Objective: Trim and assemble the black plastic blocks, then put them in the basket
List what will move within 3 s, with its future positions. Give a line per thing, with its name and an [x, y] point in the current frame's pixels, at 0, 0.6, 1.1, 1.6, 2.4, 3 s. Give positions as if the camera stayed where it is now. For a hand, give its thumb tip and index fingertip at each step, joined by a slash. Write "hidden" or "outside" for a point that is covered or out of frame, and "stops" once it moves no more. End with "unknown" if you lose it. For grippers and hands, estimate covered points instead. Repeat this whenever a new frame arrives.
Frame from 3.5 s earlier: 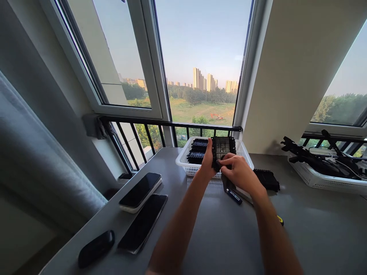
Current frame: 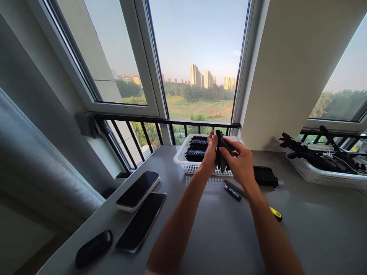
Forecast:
black plastic block: [221, 150] [217, 148] [220, 150] [222, 152] [220, 150] [208, 144]
gray sandpaper piece: [227, 152] [240, 149] [239, 156] [239, 158] [244, 156] [237, 175]
left hand: [215, 134]/[216, 131] [220, 139]/[215, 136] [226, 142]/[220, 137] [229, 145]/[222, 138] [224, 142]/[220, 138] [211, 133]/[206, 133]
right hand: [222, 148]/[222, 138] [239, 140]/[238, 138] [235, 142]/[234, 143] [235, 143]/[238, 147] [239, 143]/[241, 145] [230, 163]/[230, 165]

